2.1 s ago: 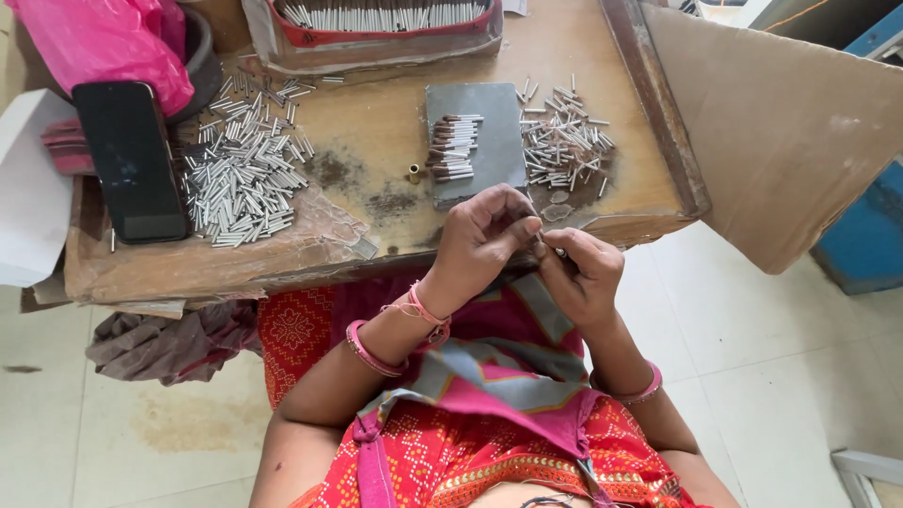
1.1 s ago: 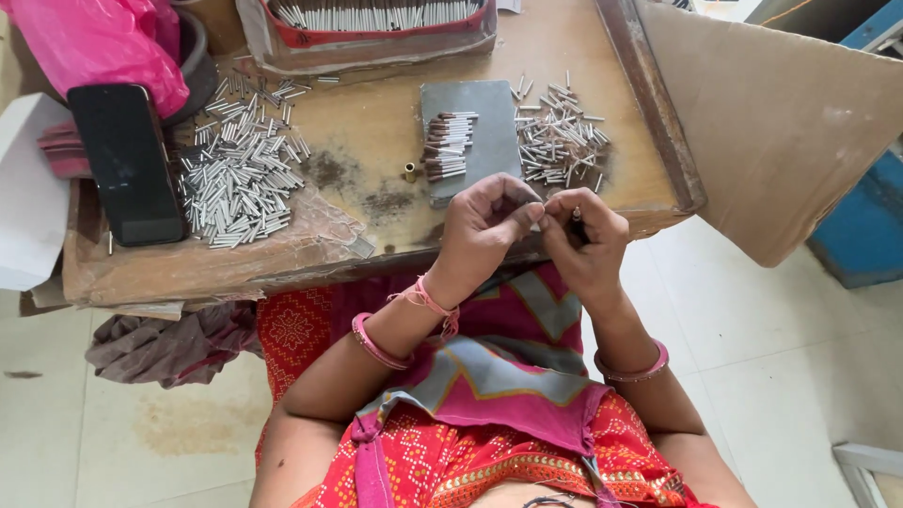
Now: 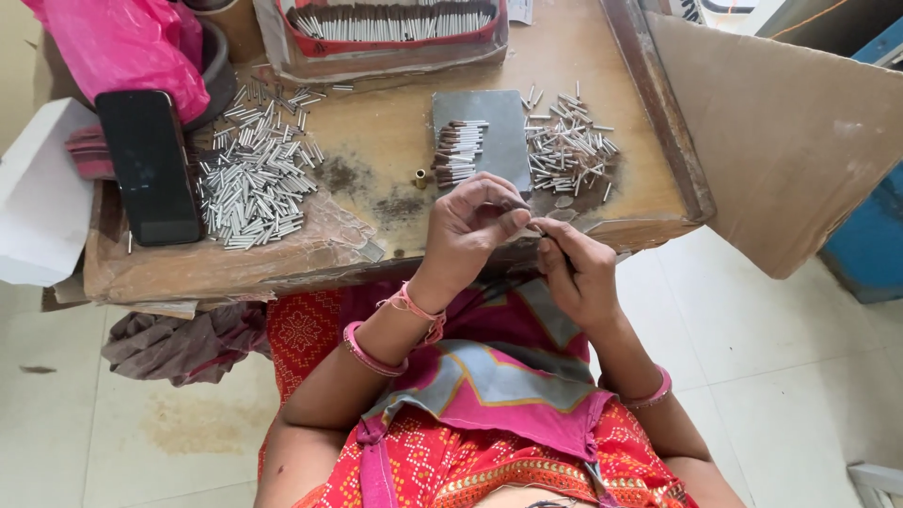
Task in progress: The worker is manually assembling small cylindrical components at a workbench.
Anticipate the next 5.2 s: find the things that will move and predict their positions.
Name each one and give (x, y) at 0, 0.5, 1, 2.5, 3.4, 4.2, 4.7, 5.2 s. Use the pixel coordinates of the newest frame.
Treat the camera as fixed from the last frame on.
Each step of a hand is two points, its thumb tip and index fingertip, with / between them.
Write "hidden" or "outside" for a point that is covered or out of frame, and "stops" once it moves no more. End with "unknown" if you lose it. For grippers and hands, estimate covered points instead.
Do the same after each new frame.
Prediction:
thin dark hand tool: (563, 257) (575, 253) (576, 263) (586, 182) (560, 221) (573, 247) (557, 249) (558, 254)
small silver tube with brown tip: (531, 223) (540, 233) (542, 242) hidden hidden hidden hidden hidden
small silver tube with brown tip: hidden hidden hidden (544, 181) (538, 185) (541, 225) (534, 225) (529, 231)
left hand: (521, 211)/(515, 205) (528, 224)/(528, 219) (538, 240)/(534, 232) (538, 171)/(532, 177) (526, 179)/(525, 177) (530, 216)/(529, 209) (525, 218)/(524, 216) (529, 222)/(518, 221)
right hand: (543, 237)/(535, 218) (547, 243)/(552, 242) (546, 253)/(551, 247) (561, 162)/(568, 156) (548, 200)/(544, 161) (546, 233)/(553, 232) (544, 231)/(544, 230) (537, 240)/(536, 235)

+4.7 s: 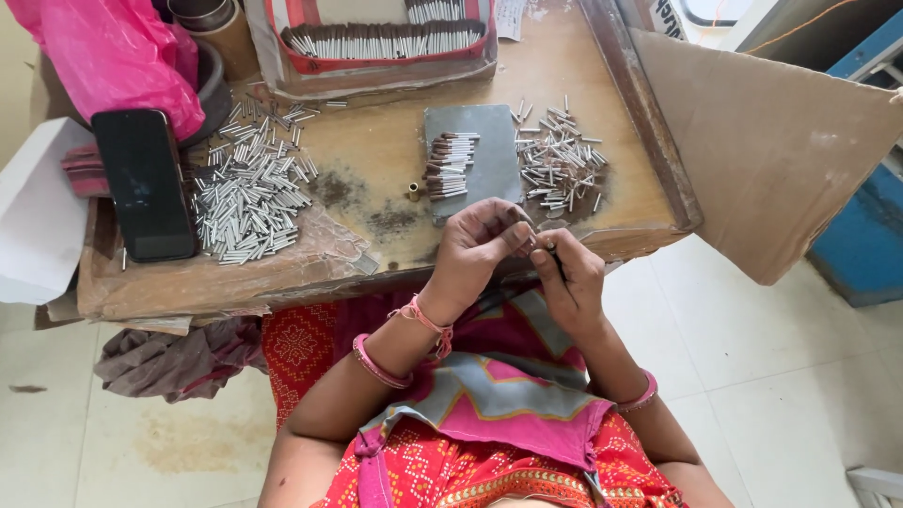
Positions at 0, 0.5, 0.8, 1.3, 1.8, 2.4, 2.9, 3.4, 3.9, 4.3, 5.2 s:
thin dark hand tool: (556, 261) (557, 266) (561, 208) (563, 189) (613, 155) (558, 237) (561, 248) (572, 257) (571, 263) (568, 272) (565, 197)
small silver tube with brown tip: (533, 237) (529, 243) (503, 217) hidden hidden hidden hidden hidden hidden hidden hidden
small silver tube with brown tip: hidden hidden hidden hidden (561, 209) (527, 193) (528, 217) (538, 235) (541, 239) (538, 247) hidden
left hand: (524, 231)/(524, 228) (529, 235)/(518, 234) (504, 222)/(499, 214) (501, 177)/(499, 163) (549, 197)/(545, 203) (518, 178)/(516, 176) (518, 198)/(511, 199) (529, 222)/(527, 220) (536, 236)/(532, 229) (533, 237)/(527, 234) (527, 194)/(530, 183)
right hand: (543, 243)/(544, 242) (537, 252)/(536, 247) (545, 188)/(547, 192) (543, 182)/(549, 170) (589, 153)/(587, 142) (543, 208)/(536, 177) (544, 231)/(534, 205) (546, 243)/(551, 246) (540, 251)/(547, 250) (545, 254)/(547, 253) (547, 189)/(549, 176)

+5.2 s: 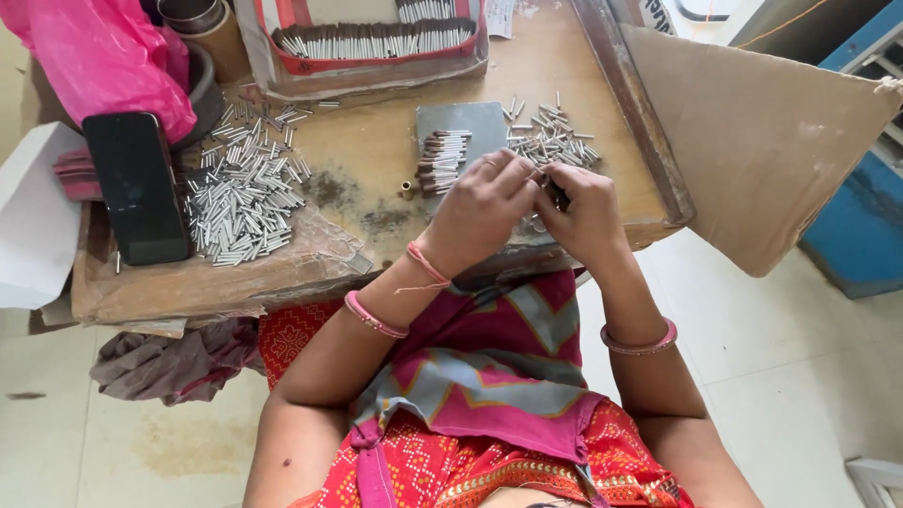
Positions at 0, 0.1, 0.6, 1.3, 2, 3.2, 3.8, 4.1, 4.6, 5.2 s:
thin dark hand tool: (556, 193) (562, 196) (581, 147) (557, 225) (578, 254) (573, 273) (576, 254) (560, 219) (603, 174) (556, 226)
small silver tube with brown tip: hidden (544, 177) (545, 182) (530, 190) (549, 235) (547, 246) (527, 242) (456, 155) hidden hidden
small silver tube with brown tip: hidden hidden hidden hidden hidden hidden hidden hidden (539, 173) (524, 184)
left hand: (517, 192)/(520, 180) (533, 202)/(540, 184) (543, 190)/(542, 194) (515, 173)/(516, 171) (543, 234)/(544, 222) (543, 247)/(536, 243) (513, 246)/(513, 234) (449, 166)/(450, 157) (531, 181)/(536, 169) (513, 170)/(510, 166)
right hand: (538, 186)/(539, 173) (542, 196)/(542, 182) (580, 135)/(565, 123) (541, 201)/(539, 166) (553, 237)/(554, 234) (546, 257)/(552, 252) (552, 237)/(554, 238) (554, 215)/(559, 208) (574, 159)/(570, 155) (538, 198)/(531, 175)

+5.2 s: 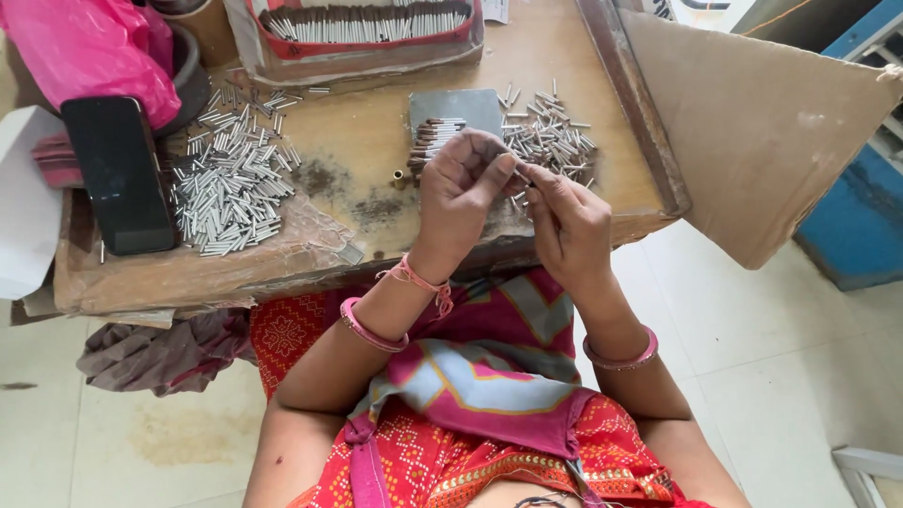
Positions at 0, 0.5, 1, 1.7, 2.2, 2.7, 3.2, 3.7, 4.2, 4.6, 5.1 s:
thin dark hand tool: (552, 216) (557, 230) (559, 240) (572, 245) (569, 260) (564, 263) (564, 269) (565, 229) (567, 188) (592, 181) (553, 225)
small silver tube with brown tip: (519, 172) (523, 188) (529, 213) (545, 225) (540, 236) (535, 236) (532, 246) (446, 157) hidden hidden hidden
small silver tube with brown tip: hidden hidden hidden hidden hidden hidden hidden hidden (535, 177) (552, 196) (514, 178)
left hand: (508, 157)/(505, 154) (510, 178)/(511, 176) (521, 197)/(518, 192) (534, 221)/(531, 214) (533, 230)/(531, 218) (528, 235)/(529, 227) (528, 239)/(525, 230) (442, 159)/(440, 149) (530, 168)/(527, 167) (542, 191)/(542, 191) (499, 161)/(499, 160)
right hand: (533, 187)/(526, 162) (540, 207)/(535, 165) (539, 222)/(530, 203) (547, 228)/(549, 228) (544, 243)/(544, 242) (540, 245)/(542, 242) (539, 254)/(538, 257) (538, 189)/(545, 184) (541, 174)/(551, 173) (594, 161)/(588, 135) (537, 198)/(525, 172)

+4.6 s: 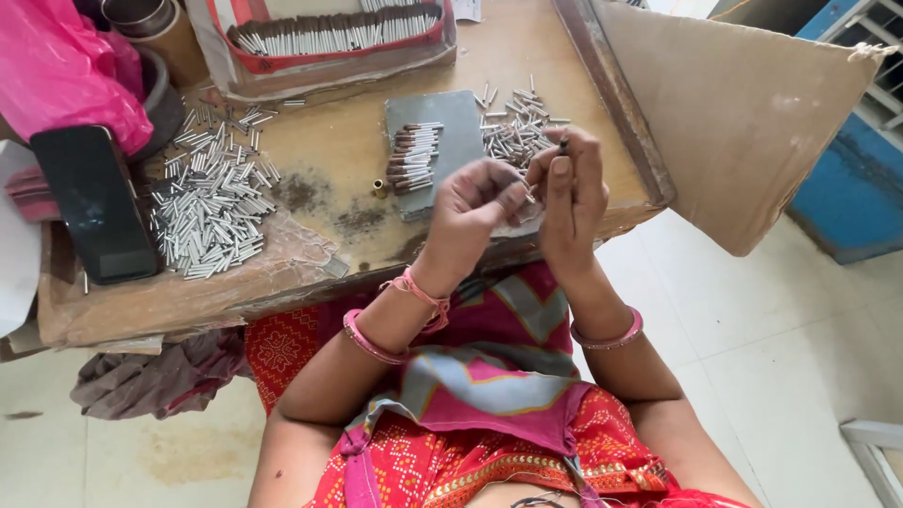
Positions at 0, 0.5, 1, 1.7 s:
thin dark hand tool: (569, 176) (532, 224) (534, 241) (553, 244)
small silver tube with brown tip: (531, 193) (490, 178) (498, 209) (518, 231)
left hand: (520, 190)/(520, 190) (474, 163)/(474, 161) (484, 194)/(482, 192) (506, 231)/(509, 221)
right hand: (569, 156)/(561, 130) (514, 197)/(499, 172) (513, 222)/(505, 182) (524, 237)/(528, 237)

